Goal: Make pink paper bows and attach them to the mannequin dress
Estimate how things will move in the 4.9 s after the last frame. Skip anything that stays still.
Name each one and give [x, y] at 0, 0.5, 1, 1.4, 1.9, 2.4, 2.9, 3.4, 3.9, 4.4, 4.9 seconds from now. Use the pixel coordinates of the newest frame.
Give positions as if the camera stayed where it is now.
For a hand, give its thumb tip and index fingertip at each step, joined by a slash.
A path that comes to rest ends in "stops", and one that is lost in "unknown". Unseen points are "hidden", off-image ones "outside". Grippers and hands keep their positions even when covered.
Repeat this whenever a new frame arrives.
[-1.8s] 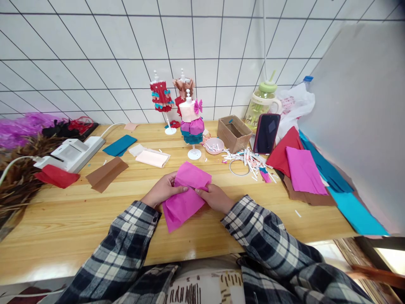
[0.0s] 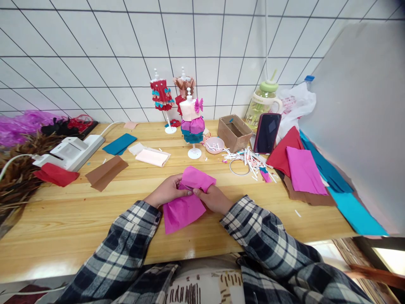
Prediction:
large pink paper sheet: [184, 205] [185, 206] [184, 206] [184, 206] [184, 207] [184, 208] [183, 209] [182, 212] [155, 183] [136, 179] [136, 179]
small thread snips: hidden hidden hidden hidden hidden [195, 190] [192, 190] [196, 183] [207, 172] [206, 187] [213, 169]
left hand: [195, 193]/[198, 183] [191, 188]/[196, 173] [192, 189]/[197, 175] [192, 189]/[197, 175] [193, 190]/[199, 177] [194, 191]/[200, 180] [195, 193]/[200, 183] [192, 190]/[195, 176] [156, 173]/[161, 163] [191, 181]/[194, 175] [198, 193]/[197, 177]
right hand: [194, 189]/[190, 184] [194, 188]/[192, 185] [193, 189]/[190, 184] [193, 189]/[190, 184] [193, 189]/[190, 183] [192, 192]/[190, 181] [192, 191]/[187, 186] [196, 188]/[194, 193] [208, 175]/[208, 172] [211, 187]/[203, 184] [209, 164]/[203, 168]

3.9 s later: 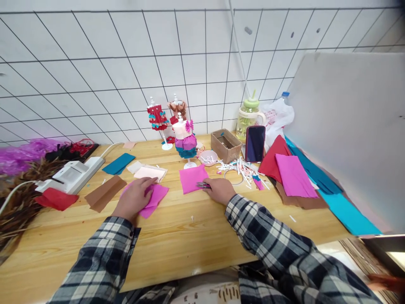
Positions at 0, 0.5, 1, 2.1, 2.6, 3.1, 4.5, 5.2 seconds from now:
large pink paper sheet: [154, 199] [136, 197] stops
medium pink paper piece: [194, 179] [194, 186] [195, 190] [192, 191] [169, 182] [177, 181] [173, 178] [177, 178]
small thread snips: [203, 185] [203, 199] [209, 181] [212, 182] [211, 201] [203, 182] [192, 195] [194, 198]
left hand: [154, 190]/[159, 179] [188, 195]/[191, 188] [196, 206]/[193, 191] [187, 192]/[193, 187] [170, 186]/[168, 180] [184, 190]/[185, 182] [183, 189]/[180, 183] [186, 189]/[181, 181]
right hand: [204, 188]/[204, 185] [208, 199]/[200, 197] [204, 177]/[198, 181] [206, 182]/[208, 182] [205, 199]/[203, 205] [194, 184]/[194, 186] [192, 193]/[193, 202] [192, 194]/[193, 203]

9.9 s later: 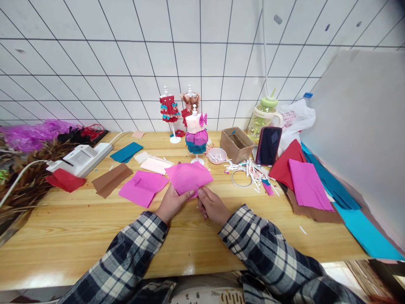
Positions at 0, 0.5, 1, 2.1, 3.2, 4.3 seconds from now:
medium pink paper piece: [188, 178] [188, 178] [188, 177] [190, 180] [191, 184] [192, 185]

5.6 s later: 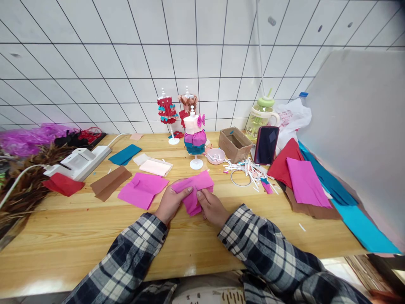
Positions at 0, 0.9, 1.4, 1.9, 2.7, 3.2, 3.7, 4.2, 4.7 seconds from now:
medium pink paper piece: [191, 193] [190, 199] [190, 200] [189, 202] stops
left hand: [193, 188]/[193, 181] [193, 189]/[194, 189] [192, 188]/[192, 189] [194, 189]/[195, 190] [195, 190]/[195, 191] stops

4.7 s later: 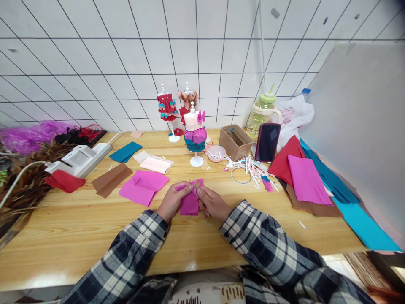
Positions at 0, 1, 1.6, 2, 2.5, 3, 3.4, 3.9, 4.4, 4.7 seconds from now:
medium pink paper piece: [189, 201] [183, 192] [176, 194] [178, 179] [166, 176] stops
small pink paper strip: hidden [197, 182] [197, 182] [194, 188] [197, 188] [199, 182] [200, 186] [200, 189] stops
small thread snips: hidden [206, 216] [220, 171] [224, 172] stops
thin white tape roll: [240, 175] [240, 175] [240, 175] [240, 175] [240, 175] [240, 175] [240, 175] [252, 174] [256, 166] [264, 166]
left hand: [193, 186]/[193, 190] [187, 189]/[193, 184] [187, 183]/[188, 175] [176, 166]/[178, 163] [191, 184]/[195, 179] [197, 188]/[198, 178] [199, 197]/[198, 179] [197, 190]/[197, 185] [199, 196]/[202, 192] [199, 191]/[201, 186]
right hand: [196, 189]/[198, 200] [210, 213]/[198, 211] [220, 174]/[223, 171] [197, 195]/[197, 190] [201, 194]/[199, 190] [202, 199]/[201, 191] [204, 192]/[203, 189] [245, 170]/[247, 171] [267, 155]/[263, 154] [275, 157]/[270, 153]

